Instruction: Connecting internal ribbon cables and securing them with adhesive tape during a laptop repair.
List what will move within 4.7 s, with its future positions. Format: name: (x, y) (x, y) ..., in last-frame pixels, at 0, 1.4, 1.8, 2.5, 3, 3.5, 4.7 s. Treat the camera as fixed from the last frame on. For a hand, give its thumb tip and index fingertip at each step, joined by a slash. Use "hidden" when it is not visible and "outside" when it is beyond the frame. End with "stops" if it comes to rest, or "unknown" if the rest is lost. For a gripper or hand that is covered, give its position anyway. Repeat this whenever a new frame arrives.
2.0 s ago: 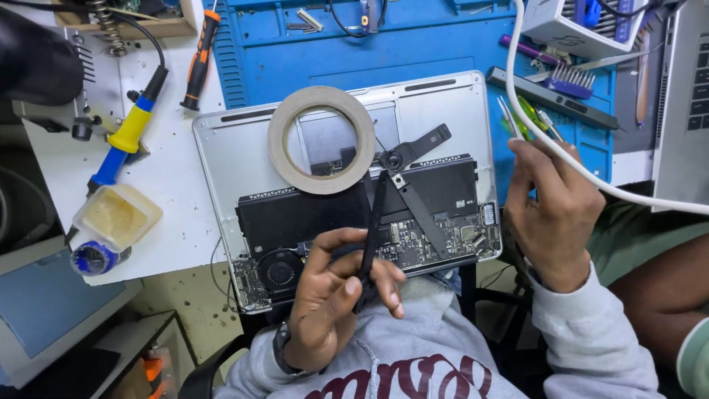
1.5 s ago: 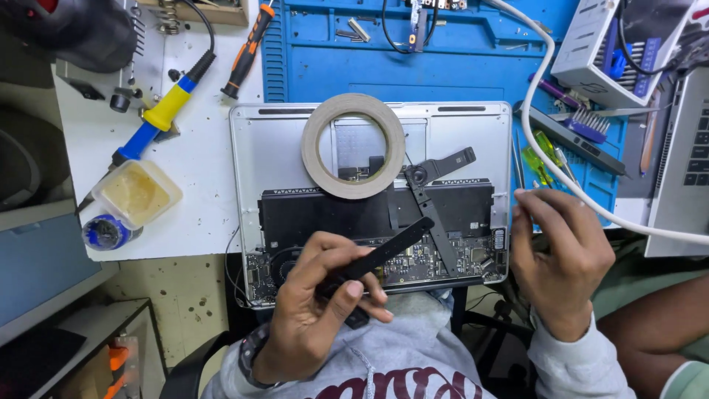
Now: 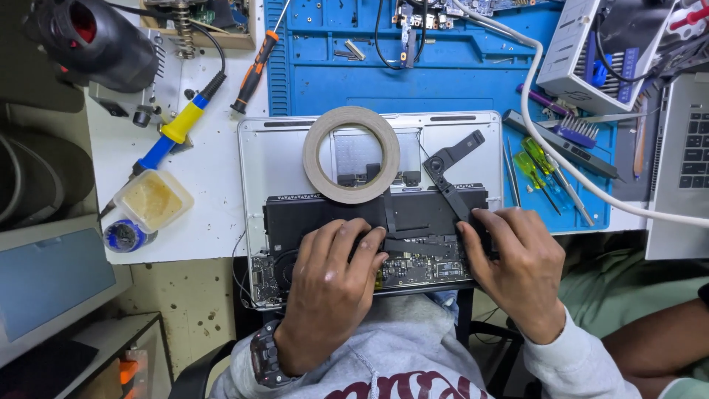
roll of white double-sided tape: (351, 154) (486, 275) (517, 276) (521, 283) (522, 293) (537, 323) (503, 315)
long black laptop speaker module: (399, 245) (382, 243) stops
left hand: (381, 252)/(377, 228) (446, 326)/(433, 283) (492, 330)/(481, 267) (483, 321)/(475, 289) (487, 332)/(491, 295) (497, 328)/(496, 335) (491, 329)/(484, 356)
right hand: (461, 221)/(476, 212) (539, 261)/(512, 253) (574, 267)/(548, 233) (562, 272)/(558, 239) (614, 308)/(538, 251) (593, 333)/(549, 309) (536, 312)/(526, 297)

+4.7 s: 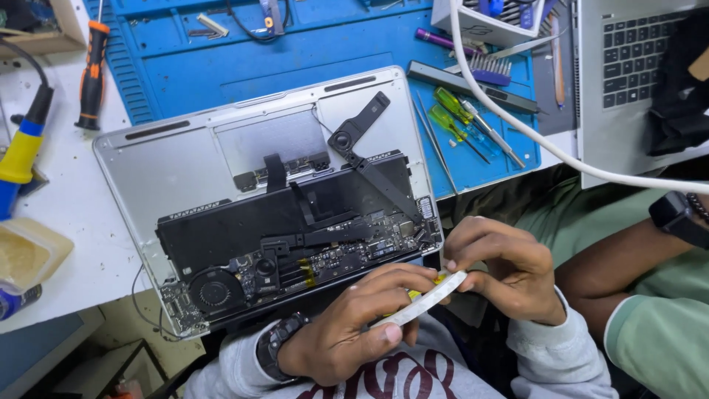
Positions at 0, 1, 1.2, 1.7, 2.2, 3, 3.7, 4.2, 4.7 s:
roll of white double-sided tape: (421, 299) (448, 295) (449, 295) (449, 294) (454, 296) (457, 311) (391, 370) (152, 239) (157, 211)
left hand: (397, 326)/(412, 345) (406, 300)/(407, 296) (408, 299)/(400, 301) (400, 298)/(398, 301) (385, 293)/(385, 301) (507, 390)/(501, 372) (373, 396)/(366, 385) (168, 250)/(165, 221) (187, 208)/(201, 200)
right hand: (461, 284)/(452, 269) (453, 240)/(436, 242) (447, 244)/(430, 247) (446, 240)/(429, 245) (454, 250)/(438, 253) (492, 275)/(465, 276) (457, 263)/(439, 247) (515, 150)/(518, 128) (510, 147)/(504, 122)

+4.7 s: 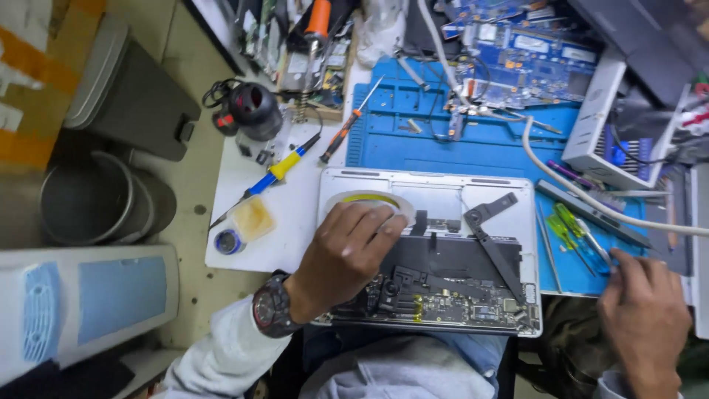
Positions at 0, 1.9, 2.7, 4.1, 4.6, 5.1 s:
roll of white double-sided tape: (370, 213) hidden (376, 190) hidden (362, 190) (365, 189)
right hand: (617, 273)/(614, 250) (623, 270)/(619, 251) (619, 273)/(611, 255) (632, 275)/(620, 261) (613, 261)/(606, 248) (609, 248)/(610, 242)

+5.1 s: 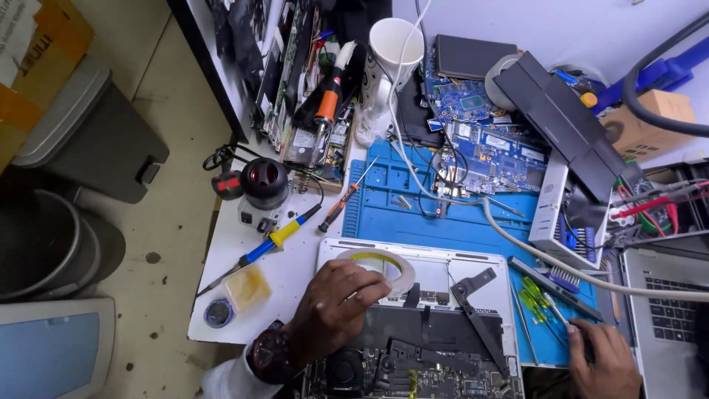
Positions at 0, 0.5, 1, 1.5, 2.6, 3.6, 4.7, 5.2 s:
roll of white double-sided tape: (373, 273) (385, 272) (385, 283) (410, 281) (400, 279) (397, 284) stops
silver craft knife: (559, 315) (559, 315) (590, 350) (496, 395) (430, 303) (420, 300) stops
left hand: (364, 292)/(386, 286) (380, 300)/(391, 289) (387, 314)/(401, 293) (394, 308)/(409, 263) (408, 316)/(417, 283) (402, 306)/(411, 296) (401, 304)/(403, 309) (403, 305)/(406, 304)
right hand: (572, 328)/(572, 322) (587, 337)/(575, 325) (615, 372)/(598, 359) (502, 365)/(481, 353) (451, 316)/(442, 300) (435, 312)/(431, 295) stops

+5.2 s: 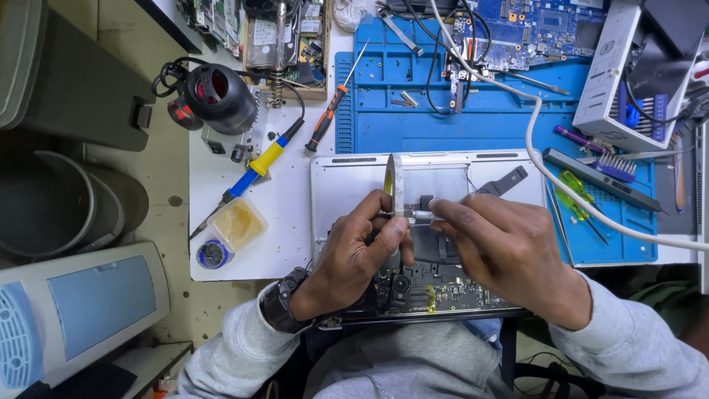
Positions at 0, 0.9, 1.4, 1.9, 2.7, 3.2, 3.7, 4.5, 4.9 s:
roll of white double-sided tape: (394, 197) (404, 219) (404, 222) (405, 229) (402, 225) (426, 256) (438, 268) (434, 264) (420, 249)
silver craft knife: (422, 215) (471, 283) (560, 239) (513, 299) (655, 302) (499, 302) (477, 303) (467, 322) (603, 178)
left hand: (404, 221)/(411, 218) (430, 270)/(420, 254) (430, 274)/(419, 258) (441, 294)/(417, 267) (427, 290)/(423, 251) (451, 326)/(442, 279) (458, 338)/(453, 293) (456, 331)/(449, 286) (449, 322)/(443, 271)
right hand: (446, 220)/(434, 207) (456, 276)/(443, 262) (535, 257)/(543, 248) (502, 293)/(499, 285) (644, 312)/(645, 292) (515, 314)/(493, 283) (499, 313)/(482, 295) (488, 335)/(491, 312) (607, 186)/(598, 169)

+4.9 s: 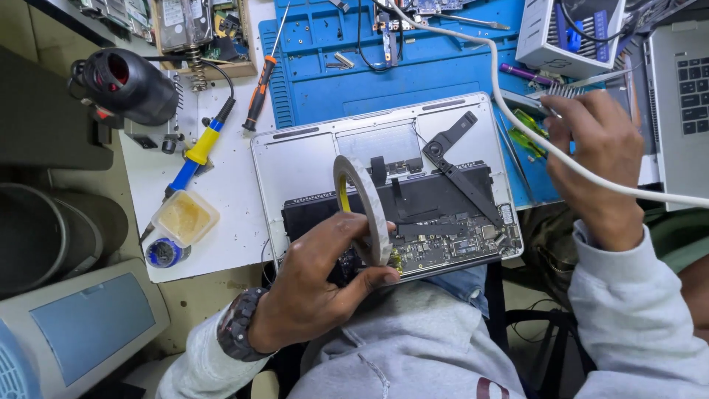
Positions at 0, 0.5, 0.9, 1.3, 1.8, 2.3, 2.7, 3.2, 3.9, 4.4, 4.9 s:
roll of white double-sided tape: (361, 211) (413, 235) (529, 250) (556, 253) (526, 295) (502, 293) (494, 288) (484, 274) (446, 267) (495, 275) (492, 271)
long black laptop speaker module: (408, 231) (408, 225) (409, 221) (408, 219) (425, 262) (428, 247) (437, 251) (430, 258) (416, 261) (423, 247) (423, 260)
silver craft knife: (554, 114) (556, 131) stops
left hand: (398, 279)/(388, 229) (425, 304)/(424, 264) (411, 266)/(404, 239) (364, 234)/(383, 242) (416, 269)/(436, 246) (419, 276)/(421, 262) (434, 295)/(430, 270) (423, 287)/(420, 276) (406, 289)/(408, 271) (400, 285)/(419, 262) (403, 279)/(426, 238)
right hand: (555, 121)/(543, 104) (428, 321)/(441, 276) (584, 282)/(584, 255) (617, 285)/(614, 253) (549, 326)/(545, 306) (515, 324)/(520, 308) (507, 323)/(525, 305) (471, 297)/(484, 269) (435, 277)/(438, 267) (479, 282)/(475, 272) (470, 271)/(453, 258)

